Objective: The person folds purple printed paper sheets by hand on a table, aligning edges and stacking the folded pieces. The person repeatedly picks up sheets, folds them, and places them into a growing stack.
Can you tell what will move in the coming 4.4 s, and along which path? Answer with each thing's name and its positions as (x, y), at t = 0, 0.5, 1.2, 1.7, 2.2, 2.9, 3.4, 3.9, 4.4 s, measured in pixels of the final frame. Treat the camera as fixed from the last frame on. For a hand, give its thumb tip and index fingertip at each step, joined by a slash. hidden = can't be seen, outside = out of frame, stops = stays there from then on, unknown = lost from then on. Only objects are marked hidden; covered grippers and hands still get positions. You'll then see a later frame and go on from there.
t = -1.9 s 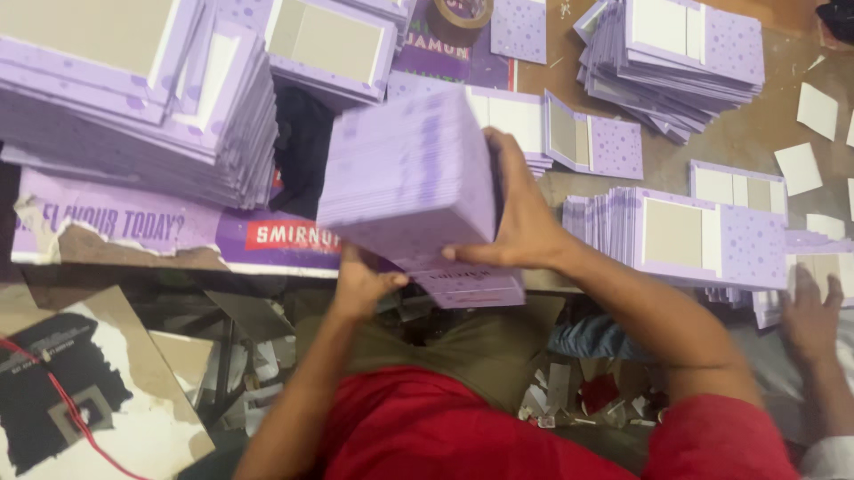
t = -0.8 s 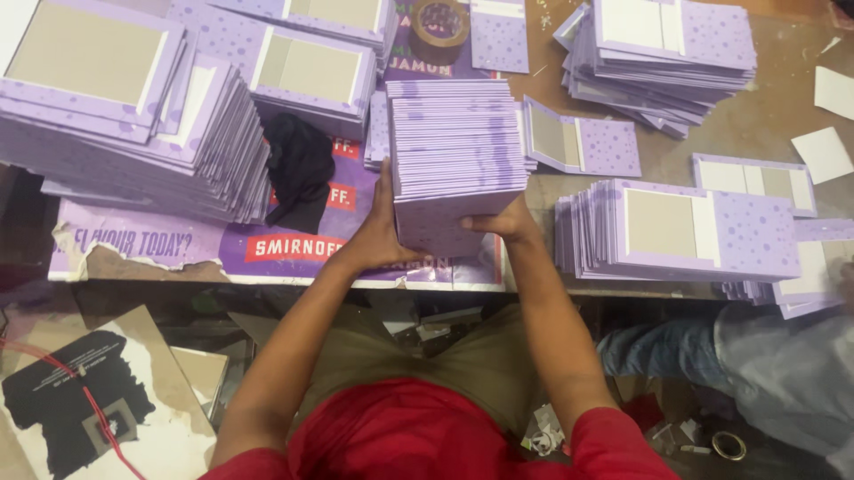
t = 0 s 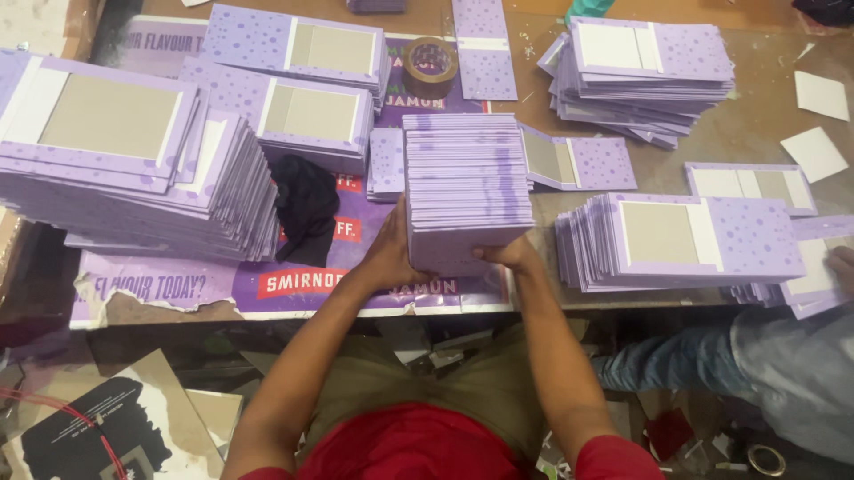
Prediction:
thick stack of purple printed sheets: (466, 189) (466, 192) (440, 226) (434, 221) (419, 224) (421, 227) stops
left hand: (433, 280)/(403, 190) (434, 269)/(405, 174) (424, 263)/(424, 174) (411, 244)/(421, 175) (366, 273)/(385, 184) (362, 269)/(385, 189) (329, 219)/(305, 169) (296, 215)/(327, 188) (287, 209)/(322, 176)
right hand: (474, 252)/(471, 216) (472, 248)/(484, 183) (490, 267)/(465, 235) (442, 277)/(471, 202) (453, 267)/(456, 184) (468, 267)/(450, 183) (412, 265)/(399, 185) (405, 269)/(392, 184) (401, 268)/(395, 184)

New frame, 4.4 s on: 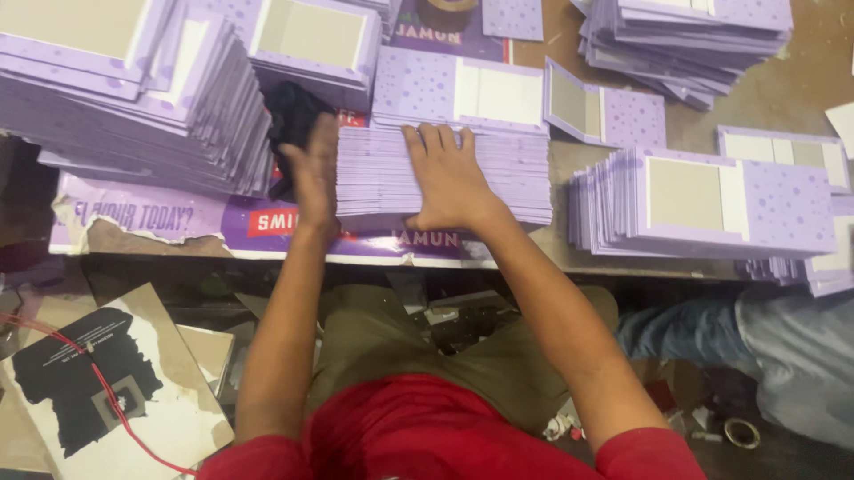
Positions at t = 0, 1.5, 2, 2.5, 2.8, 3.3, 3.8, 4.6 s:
thick stack of purple printed sheets: (443, 177) (441, 183) (434, 181) (428, 209) (460, 199) (370, 182) (391, 166) (397, 163)
left hand: (289, 148)/(331, 116) (428, 229)/(431, 130) (446, 224)/(464, 137) (437, 242)/(457, 159) (454, 262)/(463, 133) (323, 205)/(333, 147) (372, 234)/(380, 191) (378, 232)/(387, 175)
right hand: (412, 226)/(412, 129) (474, 227)/(472, 134) (459, 225)/(474, 116) (439, 282)/(459, 266) (443, 297)/(482, 246) (443, 268)/(494, 154) (424, 265)/(471, 167) (426, 264)/(478, 161)

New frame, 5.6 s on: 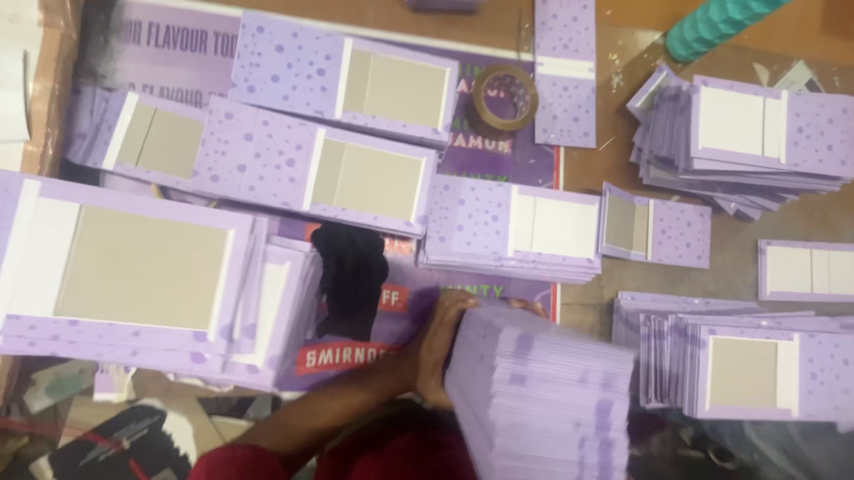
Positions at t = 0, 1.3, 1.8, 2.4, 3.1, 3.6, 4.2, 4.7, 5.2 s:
thick stack of purple printed sheets: (540, 397) hidden hidden outside outside outside stops
single purple sheet with grey panel: (140, 133) (140, 133) (140, 133) (140, 133) (140, 133) (140, 133) (204, 92) (107, 43) (131, 59)
left hand: (481, 410)/(472, 301) outside outside outside outside (219, 3)/(204, 15) (240, 142)/(260, 111) (180, 19)/(187, 74) (231, 55)/(218, 102)
right hand: (492, 385)/(510, 332) outside outside (476, 173)/(490, 144) (473, 251)/(483, 224) (480, 276)/(489, 257) (376, 214)/(375, 146) (395, 207)/(384, 150) (398, 205)/(386, 147)

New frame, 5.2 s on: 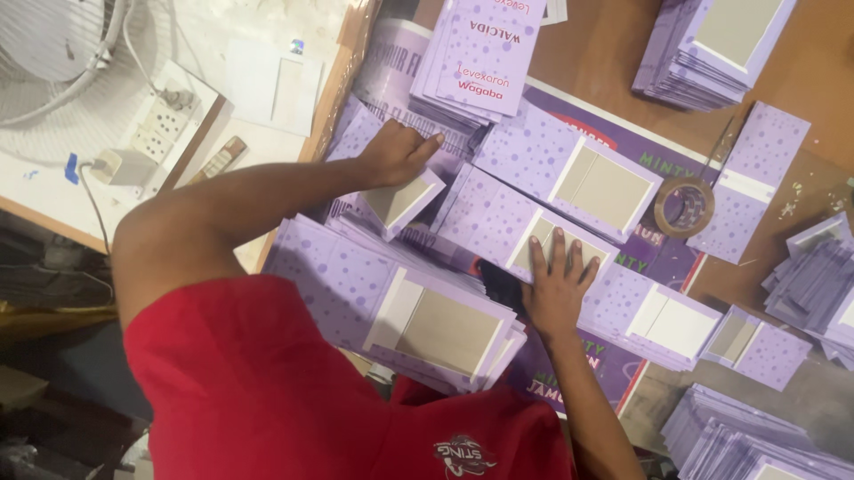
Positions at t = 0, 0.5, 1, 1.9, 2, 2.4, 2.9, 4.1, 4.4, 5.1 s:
single purple sheet with grey panel: (387, 180) (477, 188) (449, 91) (567, 160) (560, 158) (538, 166) (523, 212) (252, 72) stops
left hand: (440, 141)/(413, 165) (540, 135)/(504, 169) outside/(460, 7) (544, 280)/(551, 240) (523, 270)/(535, 244) (472, 277)/(481, 276) (487, 331)/(478, 285) (246, 98)/(218, 60) (290, 127)/(283, 93) (429, 176)/(405, 179)
right hand: (522, 282)/(534, 240) (520, 288)/(541, 243) (525, 293)/(553, 247) (588, 325)/(556, 299) (574, 325)/(541, 305) (536, 356)/(505, 331) (528, 332)/(500, 321) (646, 335)/(647, 325) (621, 310)/(624, 298) (541, 255)/(579, 234)

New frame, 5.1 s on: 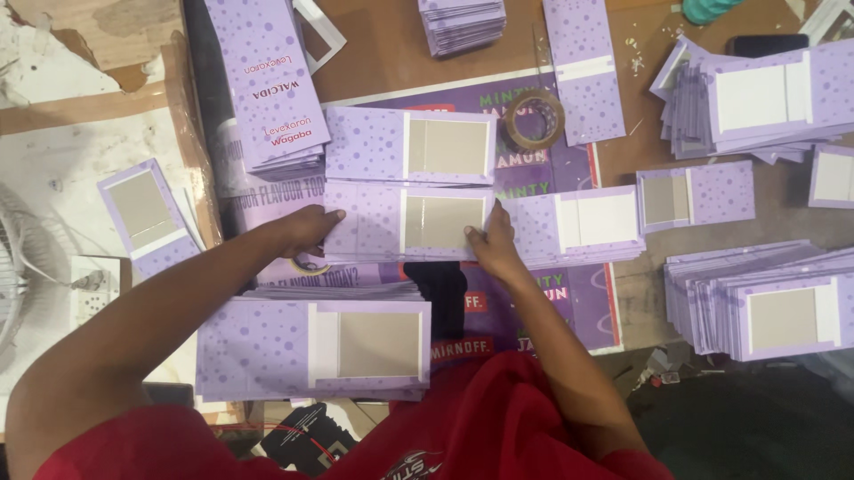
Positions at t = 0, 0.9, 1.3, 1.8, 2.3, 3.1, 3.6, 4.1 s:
stack of purple sheets with grey panels: (411, 147) (416, 117) (423, 110) (437, 109) (486, 135) (568, 360) (552, 351) (554, 368)
left hand: (343, 212)/(333, 226) (348, 132)/(342, 151) (348, 140)/(348, 160) (348, 146)/(349, 161) (301, 163)/(268, 154) (427, 313)/(461, 303) (478, 366)/(444, 297) (480, 357)/(461, 295)
right hand: (469, 228)/(491, 194) (486, 120)/(487, 132) (480, 147)/(479, 147) (496, 127)/(494, 123) (565, 189)/(555, 166) (646, 414)/(635, 387) (628, 386)/(620, 348) (584, 335)/(589, 307)

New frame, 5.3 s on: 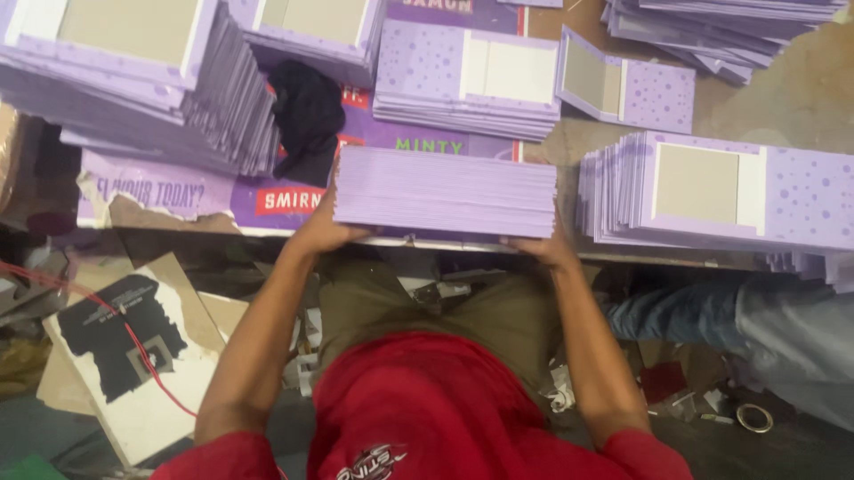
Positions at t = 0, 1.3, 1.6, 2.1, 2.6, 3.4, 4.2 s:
stack of purple sheets with grey panels: (444, 195) (452, 173) (443, 173) (441, 146) (440, 146) (430, 141) (424, 158)
left hand: (380, 235)/(364, 163) (414, 201)/(475, 77) (440, 230)/(484, 75) (452, 202)/(464, 36) (417, 96)/(420, 52) (422, 87)/(419, 69) (425, 128)/(412, 87)
right hand: (505, 243)/(515, 191) (442, 223)/(480, 140) (424, 224)/(475, 139) (420, 205)/(509, 98) (421, 221)/(528, 101) (411, 223)/(478, 142) (404, 222)/(471, 153)

